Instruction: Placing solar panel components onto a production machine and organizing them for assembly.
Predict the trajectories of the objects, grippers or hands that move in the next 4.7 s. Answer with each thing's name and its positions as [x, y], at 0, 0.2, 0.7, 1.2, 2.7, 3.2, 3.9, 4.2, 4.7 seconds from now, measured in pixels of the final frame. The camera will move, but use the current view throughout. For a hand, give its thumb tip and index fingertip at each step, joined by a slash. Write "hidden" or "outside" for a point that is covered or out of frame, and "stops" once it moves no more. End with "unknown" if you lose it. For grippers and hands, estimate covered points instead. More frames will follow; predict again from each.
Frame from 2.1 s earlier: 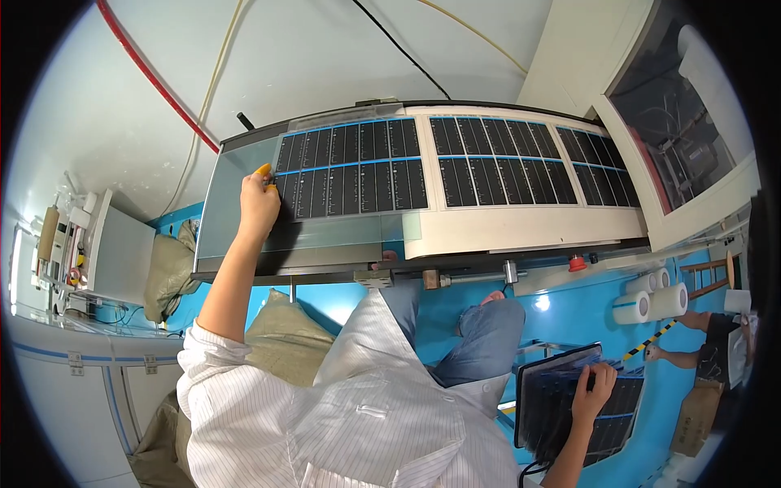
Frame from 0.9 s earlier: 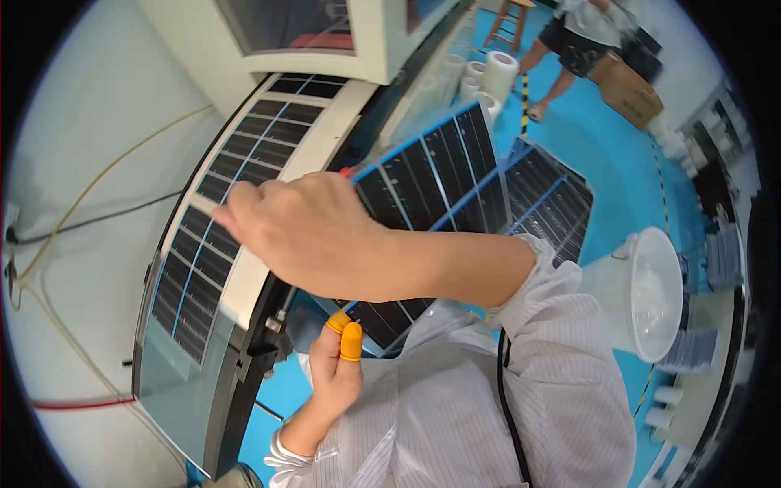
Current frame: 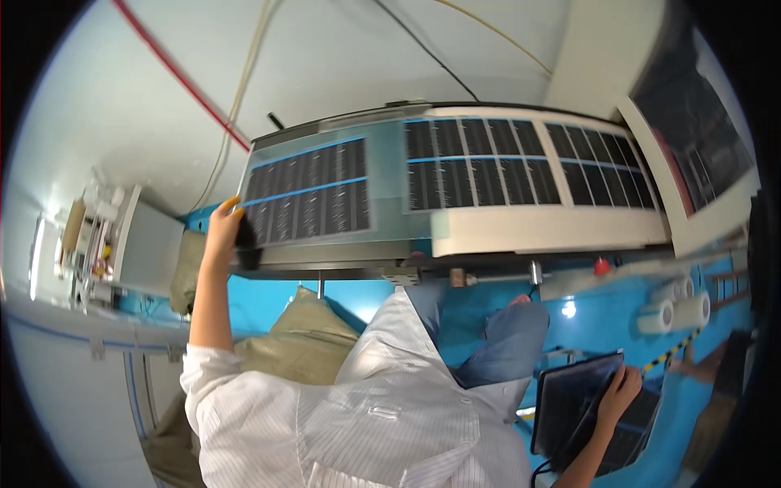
black panel sheet with blue stripes: [307, 193] [320, 178] [325, 175] [322, 172] [329, 168] stops
black panel sheet with blue stripes: [591, 415] [585, 414] [576, 415] [577, 415] [609, 433] stops
left hand: [240, 211]/[242, 196] [252, 192]/[253, 179] [251, 191]/[253, 176] [249, 189]/[248, 174] [229, 176]/[225, 180] [223, 178]/[221, 181] stops
right hand: [623, 369]/[625, 369] [616, 366]/[618, 367] [609, 371]/[611, 371] [607, 370]/[608, 372] [597, 374]/[596, 373] stops

